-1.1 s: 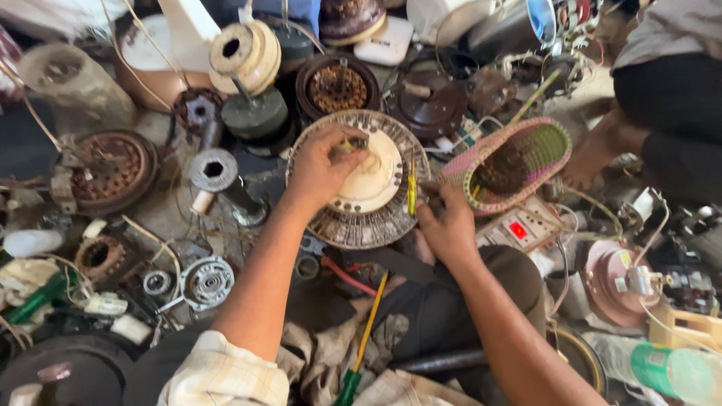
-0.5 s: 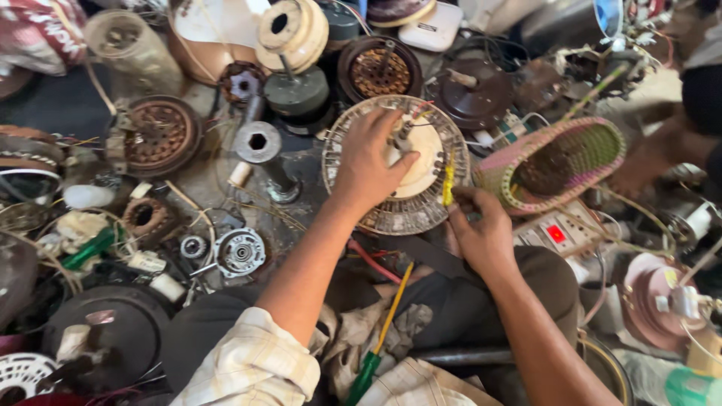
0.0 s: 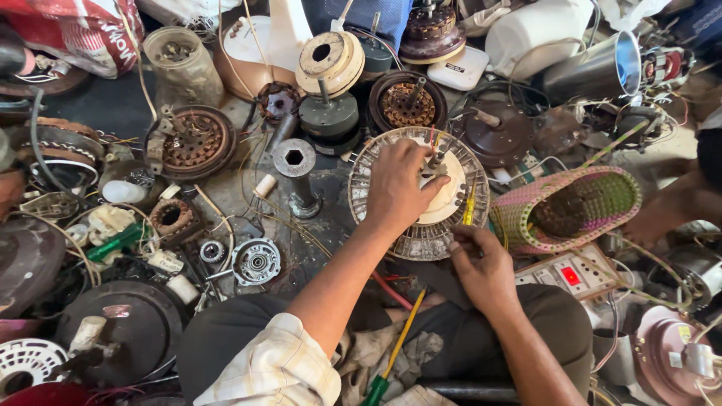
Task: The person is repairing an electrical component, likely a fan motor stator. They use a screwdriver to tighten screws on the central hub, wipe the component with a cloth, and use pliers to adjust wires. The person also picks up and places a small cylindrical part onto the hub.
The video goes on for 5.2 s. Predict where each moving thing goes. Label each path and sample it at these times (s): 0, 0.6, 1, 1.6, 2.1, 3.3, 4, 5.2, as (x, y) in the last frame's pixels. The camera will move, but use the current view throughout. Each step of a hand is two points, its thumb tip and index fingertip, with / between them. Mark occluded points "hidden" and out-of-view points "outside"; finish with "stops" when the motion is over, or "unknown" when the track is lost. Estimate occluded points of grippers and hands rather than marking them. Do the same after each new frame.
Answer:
cream round fan motor: (426, 186) (426, 183) (407, 194) (375, 203) (370, 201) (407, 183) (419, 182) (419, 182)
round wire fan grille: (422, 242) (422, 241) (420, 243) (418, 245) (423, 241) (406, 238) stops
small white cylindrical capacitor: (265, 186) (265, 186) (265, 186) (265, 186) (265, 186) (265, 186) hidden (402, 161)
left hand: (446, 183)/(427, 152) (443, 179)/(431, 155) (423, 187)/(406, 168) (396, 196)/(378, 177) (394, 194)/(376, 180) (427, 177)/(414, 160) (258, 69)/(252, 65) (391, 169)/(395, 140)
right hand: (454, 245)/(456, 229) (469, 220)/(469, 210) (453, 207)/(443, 212) (457, 209)/(441, 210) (411, 265)/(398, 262) (433, 230)/(421, 225) (433, 248)/(426, 235) (402, 297)/(393, 289)

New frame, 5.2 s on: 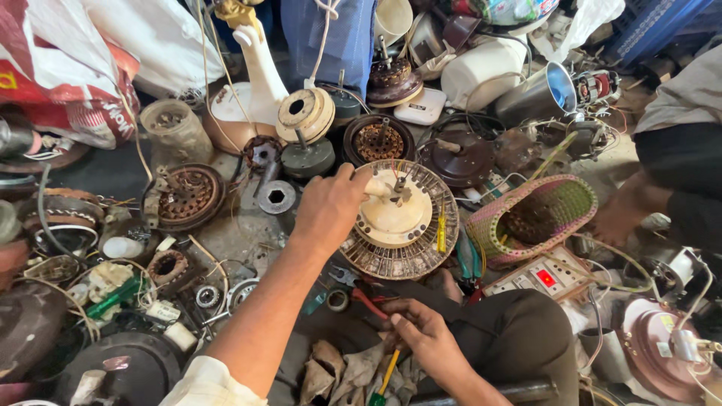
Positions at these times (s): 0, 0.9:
left hand: (367, 195)/(367, 169) (374, 185)/(391, 167)

